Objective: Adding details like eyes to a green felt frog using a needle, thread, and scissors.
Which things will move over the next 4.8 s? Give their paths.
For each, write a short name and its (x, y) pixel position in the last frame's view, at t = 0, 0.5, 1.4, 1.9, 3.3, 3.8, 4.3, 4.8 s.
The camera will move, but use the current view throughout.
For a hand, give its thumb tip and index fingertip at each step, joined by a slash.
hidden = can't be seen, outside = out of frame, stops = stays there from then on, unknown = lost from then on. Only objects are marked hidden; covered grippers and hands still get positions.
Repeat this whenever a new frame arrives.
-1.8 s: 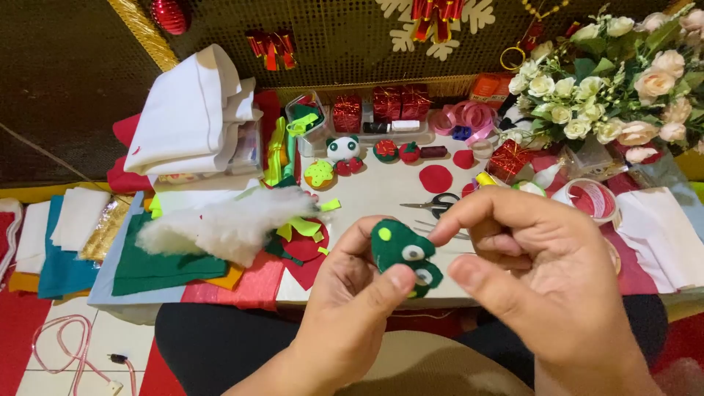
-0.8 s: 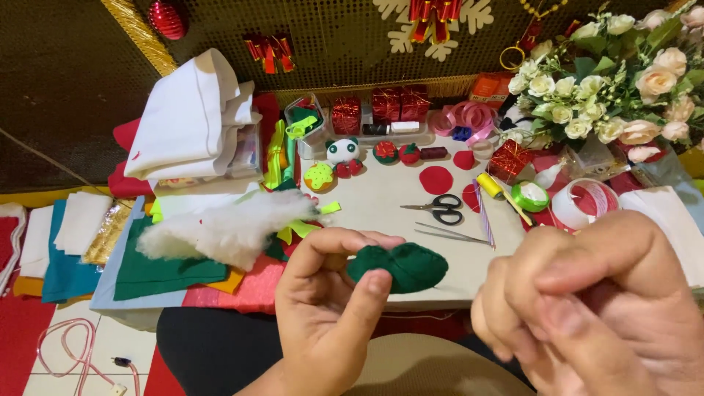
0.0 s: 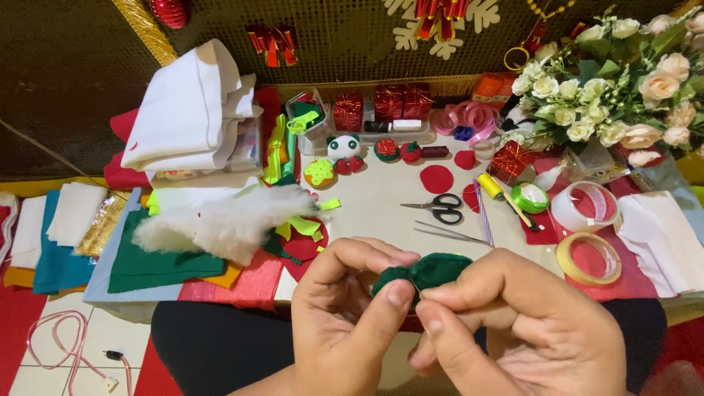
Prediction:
green felt frog: (425, 274) (423, 270) (420, 321) (411, 303) (421, 315) (422, 315) (431, 321) (425, 318)
sewing needle with dark thread: (419, 293) (417, 287) hidden hidden (464, 368) (460, 368) (453, 375) hidden
left hand: (400, 282)/(394, 274) (398, 285)/(387, 272) outside/(399, 374) (398, 359)/(408, 358) (422, 370)/(421, 364) (419, 373)/(422, 364) (427, 382)/(428, 365) (420, 365)/(425, 354)
right hand: (429, 303)/(432, 315) (425, 294)/(431, 310) (443, 350)/(434, 325) (518, 343)/(524, 330) (523, 388)/(496, 376) (503, 389)/(487, 384) (490, 383)/(464, 392) outside/(610, 390)

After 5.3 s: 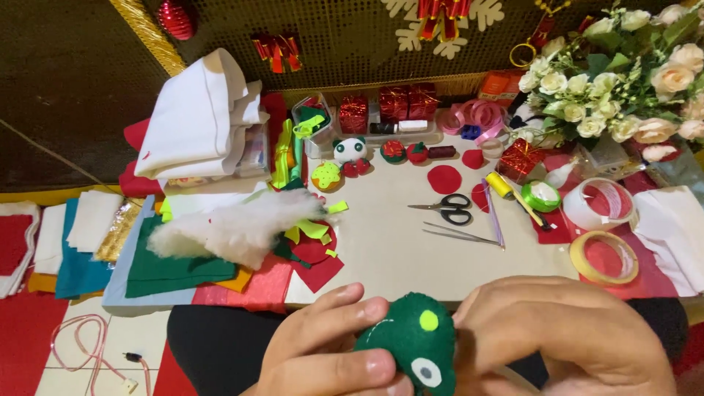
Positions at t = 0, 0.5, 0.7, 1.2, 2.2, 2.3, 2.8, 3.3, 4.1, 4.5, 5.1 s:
green felt frog: (414, 341) (397, 323) (402, 331) (419, 345) (427, 340) (429, 342) (433, 348) (434, 347) (422, 326) (428, 336) (429, 337)
left hand: (417, 382)/(415, 394) (401, 370)/(397, 367) (407, 366)/(402, 378) (419, 387)/(417, 392) (416, 379)/(424, 382) (408, 376)/(424, 382) (401, 389)/(424, 388) outside/(433, 391) (422, 380)/(418, 370) outside/(431, 386) outside/(436, 387)
right hand: (483, 375)/(481, 382) (696, 368)/(663, 395) outside/(503, 391) (442, 373)/(447, 372) (452, 376)/(467, 363) (450, 381)/(466, 361) (443, 383)/(451, 361) (445, 386)/(457, 365) (456, 357)/(494, 338) (456, 349)/(447, 341) (437, 348)/(445, 349)

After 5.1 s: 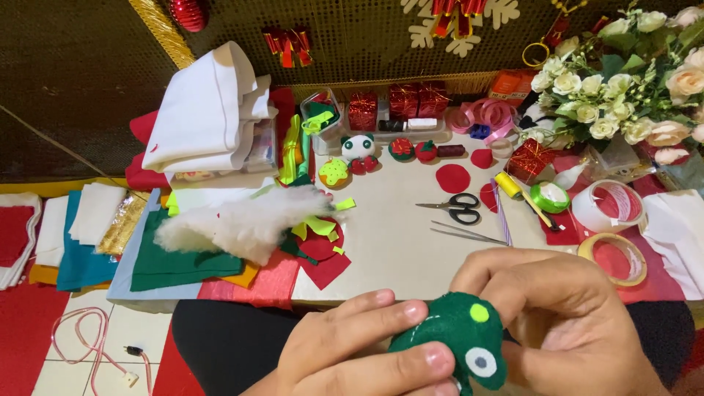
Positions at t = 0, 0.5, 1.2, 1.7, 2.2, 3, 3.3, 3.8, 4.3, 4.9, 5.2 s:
green felt frog: (455, 335) (440, 279) (428, 292) (415, 284) (442, 294) (449, 287) (452, 284) (466, 296) (466, 279) (465, 256) (463, 257)
sewing needle with dark thread: hidden hidden (560, 352) (491, 349) (497, 271) (488, 253) (495, 247) (486, 266) (492, 242) (476, 234) (469, 231)
left hand: outside/(466, 386) (427, 343)/(450, 320) (405, 348)/(431, 325) (422, 338)/(406, 316) (432, 311)/(406, 300) (445, 299)/(426, 288) (446, 297)/(430, 284) (461, 296)/(445, 284) (449, 272)/(446, 263) (454, 249)/(451, 241) (453, 250)/(452, 242)
right hand: (468, 346)/(473, 348) (476, 325)/(469, 283) (607, 351)/(597, 330) outside (504, 323)/(471, 311) (512, 289)/(490, 260) (474, 289)/(467, 269) (504, 255)/(495, 262) (525, 266)/(508, 232) (490, 224)/(477, 223) (489, 212)/(472, 229)

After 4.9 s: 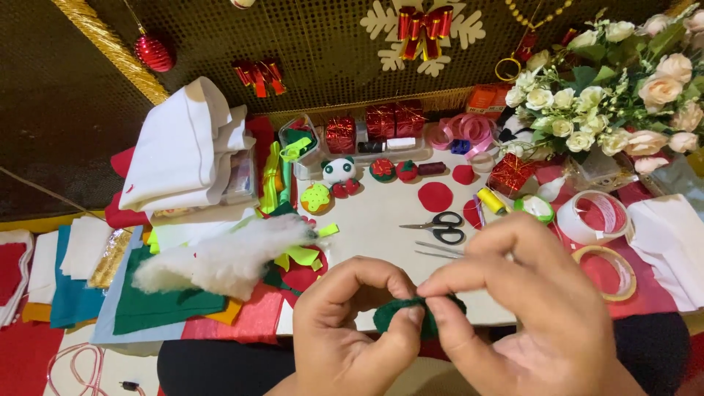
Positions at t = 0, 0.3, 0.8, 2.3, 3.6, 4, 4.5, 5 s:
green felt frog: (420, 315) (418, 317) (419, 319) (409, 301) (408, 289) (403, 297) (390, 299) (391, 299)
sewing needle with dark thread: (426, 296) (421, 291) (423, 293) hidden (405, 234) (398, 234) (397, 232) (407, 227)
left hand: (410, 307)/(405, 300) (409, 308)/(406, 301) (408, 306)/(409, 297) (399, 297)/(401, 289) (381, 281)/(388, 279) (357, 276)/(366, 280) (350, 266)/(355, 270) (390, 302)/(350, 224)
right hand: (437, 288)/(426, 285) (437, 272)/(425, 287) (435, 278)/(420, 282) (419, 296)/(423, 288) (410, 285)/(417, 283) (409, 287)/(411, 286) (403, 287)/(402, 282) (405, 286)/(406, 279)

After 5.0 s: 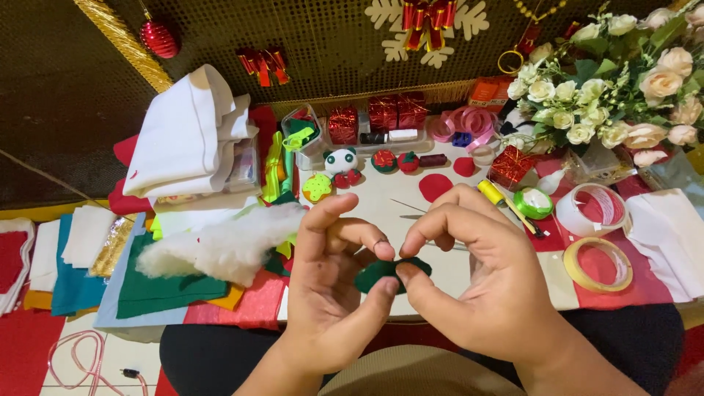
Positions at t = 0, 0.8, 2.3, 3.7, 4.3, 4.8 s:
green felt frog: (393, 275) (412, 292) (419, 281) (416, 297) (430, 316) (427, 309)
sewing needle with dark thread: (409, 206) (417, 200) (420, 245) (416, 260) (403, 266) (413, 271)
left hand: (391, 278)/(354, 202) (411, 294)/(391, 219) (392, 282)/(389, 263) (401, 317)/(360, 292) (415, 339)/(391, 259) (413, 330)/(401, 262)
right hand: (406, 263)/(408, 255) (432, 253)/(422, 251) (447, 223)/(424, 213) (440, 209)/(435, 202) (408, 264)/(406, 260) (421, 253)/(408, 247)

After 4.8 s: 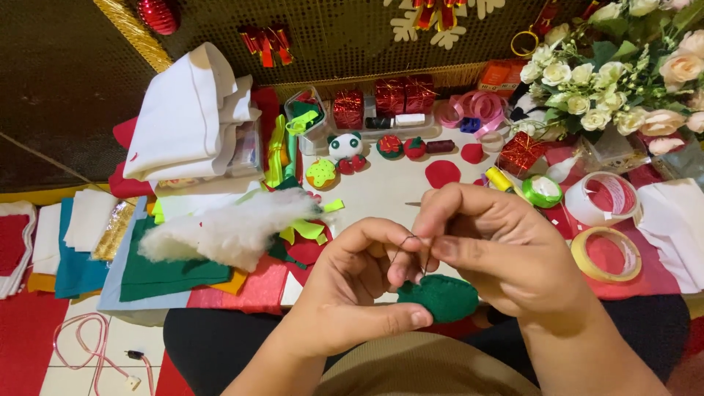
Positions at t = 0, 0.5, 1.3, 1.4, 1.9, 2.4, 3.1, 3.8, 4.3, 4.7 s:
green felt frog: (440, 298) (440, 285) (460, 292) (458, 309) (467, 365) (452, 369) (449, 378) (430, 307) (417, 321) (433, 345)
sewing needle with dark thread: (427, 259) (442, 251) (463, 272) (471, 285) (500, 300) (519, 312) (501, 292) (485, 273) (475, 286) hidden
left hand: (425, 319)/(413, 249) (429, 311)/(386, 293) (429, 304)/(416, 325) (432, 318)/(406, 336) (438, 347)/(424, 358) (434, 355)/(454, 347) (429, 368)/(458, 354) (405, 318)/(392, 330) (397, 380)/(402, 374) (415, 378)/(420, 349)
right hand: (436, 239)/(421, 233) (496, 181)/(492, 180) (532, 186)/(531, 178) (565, 203)/(561, 196) (633, 189)/(631, 183) (652, 229)/(695, 247) unknown

